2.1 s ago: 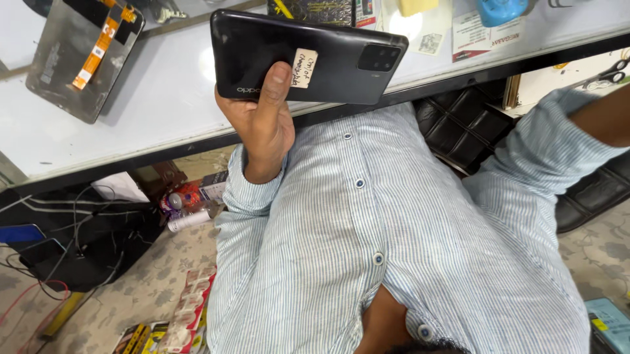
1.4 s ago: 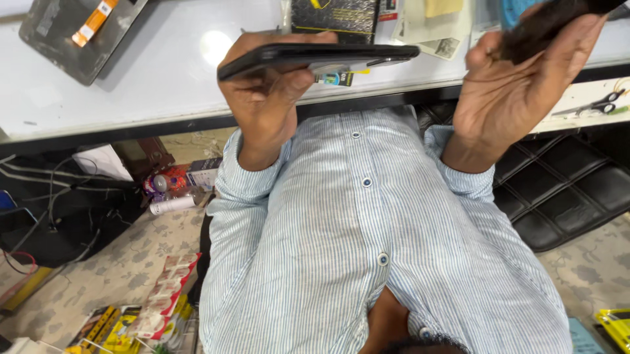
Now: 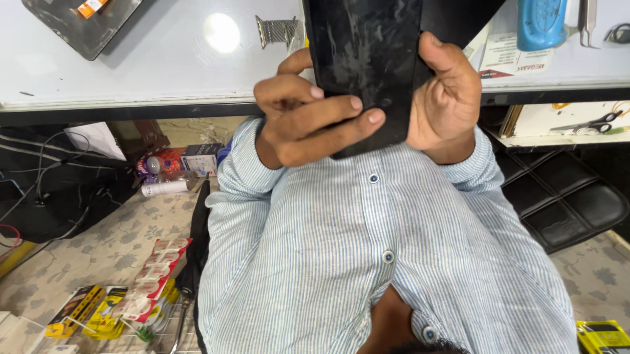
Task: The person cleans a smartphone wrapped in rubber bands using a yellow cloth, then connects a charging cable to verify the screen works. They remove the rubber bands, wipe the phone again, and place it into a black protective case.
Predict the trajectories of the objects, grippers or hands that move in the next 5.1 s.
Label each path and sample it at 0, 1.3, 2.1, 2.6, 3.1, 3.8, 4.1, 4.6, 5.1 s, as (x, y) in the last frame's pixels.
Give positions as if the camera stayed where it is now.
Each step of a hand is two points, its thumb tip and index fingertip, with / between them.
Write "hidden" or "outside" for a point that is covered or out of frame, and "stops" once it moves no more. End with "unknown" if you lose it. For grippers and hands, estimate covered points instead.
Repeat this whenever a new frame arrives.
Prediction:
black Oppo smartphone with sticker: (364, 69) (383, 56) (404, 53) (402, 53) (401, 47) (405, 52) (396, 57) (386, 67) (374, 68)
black Super X plastic sheet: (463, 20) (478, 11) hidden hidden (539, 24) (544, 22) hidden hidden hidden
left hand: (380, 124)/(382, 125) (379, 118)/(379, 122) (316, 94)/(316, 36) (389, 137)/(362, 27) (395, 60)/(355, 18) (396, 108)/(356, 20) (379, 126)/(341, 37) (377, 130)/(344, 47) (373, 121)/(343, 59)
right hand: (430, 41)/(393, 47) (437, 55)/(408, 43) (476, 13)/(460, 19) (482, 20)/(470, 23) (472, 55)/(465, 44) (485, 45)/(475, 38) (470, 30)/(465, 24) (460, 19)/(436, 11) (443, 17)/(422, 20)

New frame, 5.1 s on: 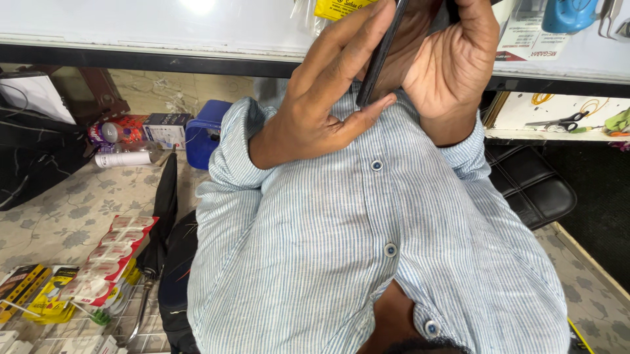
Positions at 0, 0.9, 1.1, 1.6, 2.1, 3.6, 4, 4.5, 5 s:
black Oppo smartphone with sticker: (396, 44) (463, 36) (476, 27) outside outside outside outside outside outside
black Super X plastic sheet: hidden hidden hidden (621, 1) outside (591, 131) (622, 139) outside outside
left hand: (388, 103)/(377, 26) (385, 69)/(407, 57) (370, 51)/(372, 2) (345, 18)/outside outside outside outside (483, 10)/outside outside
right hand: outside (555, 16)/outside (583, 31)/(539, 1) (592, 21)/outside (508, 2)/outside outside outside outside outside

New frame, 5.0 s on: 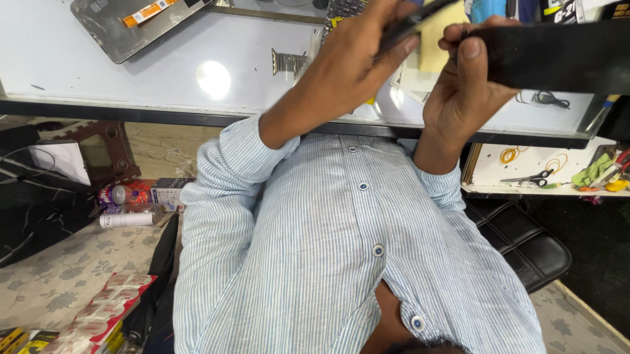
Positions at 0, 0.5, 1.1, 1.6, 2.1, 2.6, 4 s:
black Oppo smartphone with sticker: (408, 25) (405, 56) (367, 51) (373, 49) (371, 51) (371, 55) hidden
black Super X plastic sheet: (551, 57) (542, 86) (538, 59) (518, 61) (388, 135) (385, 134) (377, 120)
left hand: (411, 42)/outside (377, 65)/(394, 40) (362, 70)/(359, 48) (358, 65)/(364, 41) (362, 59)/(358, 40) (355, 52)/(354, 45) unknown
right hand: (475, 40)/(496, 24) (414, 71)/(429, 54) (420, 64)/(429, 53) (417, 59)/(427, 48) (403, 70)/(408, 60) (400, 73)/(404, 61) (396, 55)/(400, 46)

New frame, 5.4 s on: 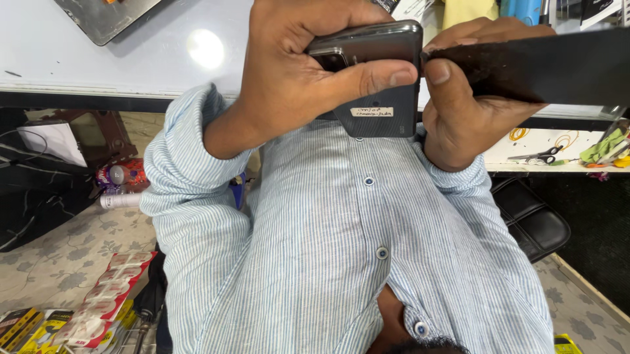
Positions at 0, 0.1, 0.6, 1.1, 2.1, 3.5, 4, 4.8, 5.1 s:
black Oppo smartphone with sticker: (374, 74) (376, 74) (377, 73) (393, 73) (385, 62) (472, 69) (374, 60) (290, 63) (305, 69)
black Super X plastic sheet: (537, 67) (536, 64) (542, 100) (555, 98) (526, 59) (558, 170) (538, 97) (423, 41) (423, 41)
left hand: (399, 81)/(393, 43) (405, 84)/(394, 47) (418, 82)/(402, 46) (421, 77)/(408, 50) (417, 26)/(410, 9) (417, 106)/(396, 77) (364, 55)/(354, 38) (255, 26)/(265, 27) (279, 30)/(283, 32)
right hand: (434, 60)/(481, 44) (437, 62)/(483, 43) (438, 58)/(474, 50) (434, 47)/(458, 42) (412, 87)/(427, 79) (453, 106)/(466, 94) (427, 76)/(458, 60) (428, 95)/(480, 69) (461, 277)/(470, 271)

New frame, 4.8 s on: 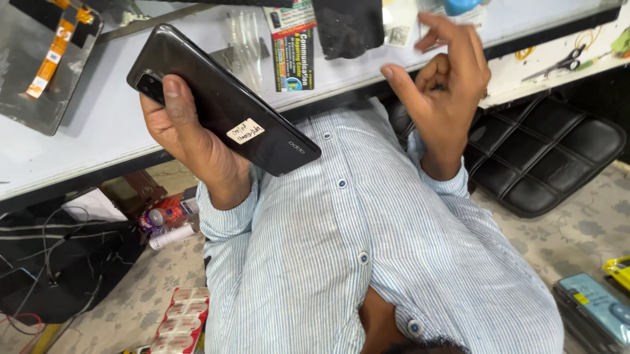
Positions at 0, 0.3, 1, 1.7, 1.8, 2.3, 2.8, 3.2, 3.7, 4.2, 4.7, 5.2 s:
black Oppo smartphone with sticker: (222, 101) (241, 99) (280, 94) (353, 100) (352, 106) (347, 99) (351, 70) (352, 33) (372, 11) (392, 15) (412, 22) (395, 32)
left hand: (171, 85)/(185, 79) (197, 77)/(205, 75) (242, 65)/(243, 53) (362, 103)/(348, 62) (367, 109)/(366, 69) (357, 92)/(363, 65) (356, 52)/(360, 30) (355, 10)/outside outside (404, 7)/outside (426, 16)/outside (410, 26)/outside
right hand: (385, 70)/(427, 24) (453, 268)/(467, 255) (477, 314)/(477, 295) (372, 154)/(376, 130) (372, 154)/(374, 130) (426, 82)/(444, 66) (442, 100)/(444, 108) (443, 106)/(445, 110) (446, 120)/(450, 116) (443, 125)/(447, 122) (440, 121)/(442, 117) (444, 117)/(448, 114)

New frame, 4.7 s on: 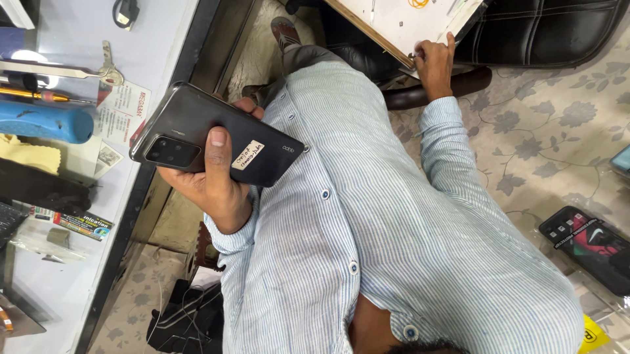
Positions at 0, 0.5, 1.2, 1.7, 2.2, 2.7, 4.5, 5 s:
black Oppo smartphone with sticker: (217, 136) (220, 140) (222, 142) (216, 144) (214, 147) (238, 168) (73, 329) (49, 344)
left hand: (219, 127)/(201, 113) (222, 133)/(188, 110) (223, 135)/(193, 112) (217, 138)/(190, 119) (217, 141)/(199, 124) (238, 154)/(232, 132) (75, 329)/(57, 310) (50, 345)/(29, 332)

